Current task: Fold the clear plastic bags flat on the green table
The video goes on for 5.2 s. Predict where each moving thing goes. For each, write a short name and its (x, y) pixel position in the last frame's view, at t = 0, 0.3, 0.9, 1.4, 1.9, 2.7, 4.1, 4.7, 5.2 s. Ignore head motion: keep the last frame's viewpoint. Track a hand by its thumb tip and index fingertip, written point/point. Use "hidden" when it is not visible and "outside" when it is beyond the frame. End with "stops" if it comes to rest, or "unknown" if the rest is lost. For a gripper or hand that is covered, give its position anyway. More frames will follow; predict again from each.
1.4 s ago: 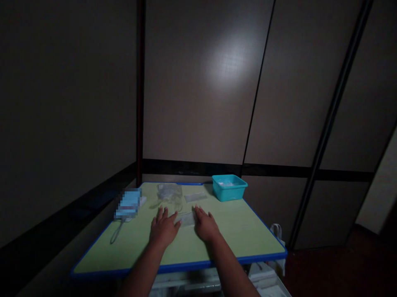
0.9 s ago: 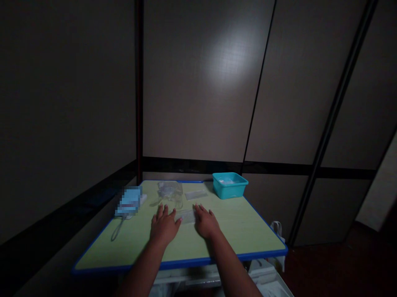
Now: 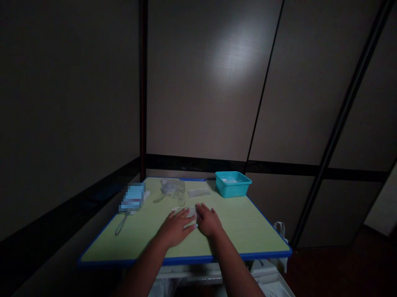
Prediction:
folded clear plastic bag: (189, 212) (190, 213) (189, 214) (189, 214) (190, 214) (193, 213) (191, 215) (196, 212) (197, 212)
left hand: (195, 226)/(196, 217) (192, 222)/(194, 212) (175, 212)/(176, 212) (182, 218)/(179, 210) (182, 213)/(175, 205) (193, 227)/(195, 215) (192, 225)/(191, 209) (197, 218)/(196, 205) (194, 216)/(198, 208)
right hand: (200, 217)/(197, 204) (200, 218)/(196, 205) (203, 214)/(200, 211) (199, 217)/(197, 210) (201, 214)/(199, 208) (221, 200)/(217, 197) (202, 206)/(201, 210) (203, 205)/(202, 210) (206, 218)/(199, 208)

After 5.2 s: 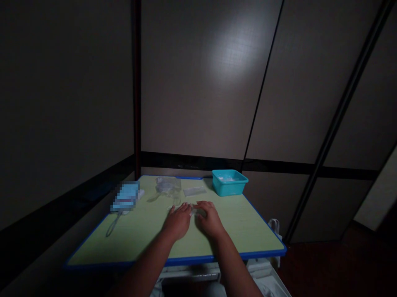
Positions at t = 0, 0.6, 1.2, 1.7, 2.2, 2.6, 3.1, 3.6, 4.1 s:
left hand: (189, 215)/(193, 207) (189, 215)/(194, 207) (185, 214)/(189, 209) (185, 208)/(184, 215) (184, 207)/(183, 212) (182, 208)/(182, 202) (198, 221)/(200, 208) (191, 218)/(198, 212) (198, 220)/(201, 207)
right hand: (201, 217)/(194, 208) (196, 215)/(193, 212) (201, 208)/(198, 206) (204, 202)/(203, 206) (205, 203)/(204, 207) (205, 208)/(205, 210) stops

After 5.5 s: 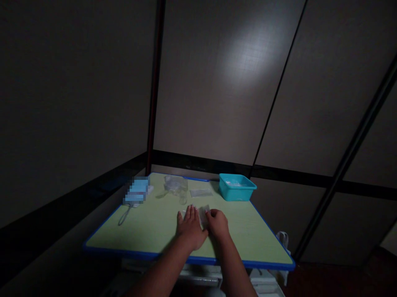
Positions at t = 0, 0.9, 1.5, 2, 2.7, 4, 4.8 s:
folded clear plastic bag: (201, 215) (197, 210) (196, 212) (190, 212) (189, 215) stops
left hand: (206, 227)/(197, 208) (204, 227)/(201, 209) (195, 213)/(191, 200) (182, 198)/(185, 198) (187, 212)/(188, 216) (189, 222)/(188, 210) (189, 225)/(188, 209)
right hand: (206, 210)/(207, 219) (196, 213)/(196, 206) (201, 212)/(199, 204) (191, 218)/(194, 201) (187, 225)/(189, 206) (199, 221)/(194, 208) (189, 223)/(190, 210)

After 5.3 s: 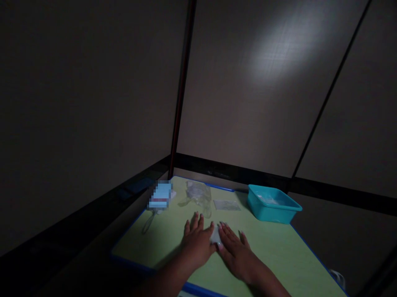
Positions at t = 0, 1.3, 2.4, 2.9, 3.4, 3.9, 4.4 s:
left hand: (218, 244)/(214, 223) (225, 223)/(223, 221) (215, 250)/(211, 230) (219, 239)/(217, 230) (217, 251)/(217, 230) stops
right hand: (219, 245)/(218, 226) (225, 248)/(223, 225) (225, 252)/(222, 227) (225, 253)/(222, 225) (241, 221)/(237, 215) (251, 216)/(243, 215) (244, 220)/(235, 221)

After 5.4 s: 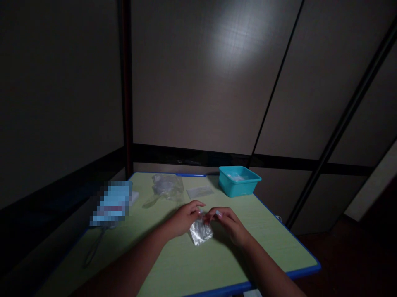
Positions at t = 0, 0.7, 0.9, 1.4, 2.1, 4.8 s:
folded clear plastic bag: (200, 229) (201, 219) (201, 209) (199, 211) (208, 205) hidden
left hand: (203, 211)/(206, 207) (204, 210)/(204, 209) (201, 203)/(202, 199) (201, 202)/(201, 200) (204, 204)/(202, 202) (195, 204)/(193, 210)
right hand: (217, 213)/(207, 219) (211, 211)/(209, 202) (208, 214)/(206, 209) (212, 206)/(211, 208) (215, 206)/(219, 210) unknown

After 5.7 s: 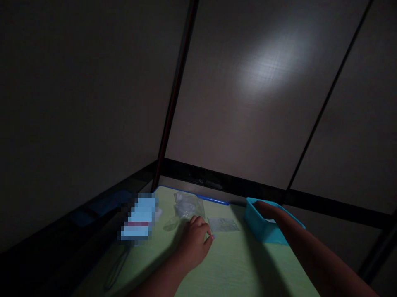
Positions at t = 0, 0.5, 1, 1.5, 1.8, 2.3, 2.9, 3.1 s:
crumpled clear plastic bag: (189, 210) (192, 214) (205, 209) (222, 225) (219, 237) (217, 240) (222, 224) (220, 230)
crumpled clear plastic bag: (185, 203) (185, 203) (186, 203) (189, 200) (187, 203) (199, 182) (198, 207) (198, 207)
left hand: (212, 237)/(212, 237) (197, 229)/(196, 216) (205, 222)/(207, 207) (202, 217)/(202, 211) (190, 217)/(188, 210) (202, 212)/(202, 193) (213, 229)/(215, 219) (216, 232)/(214, 221)

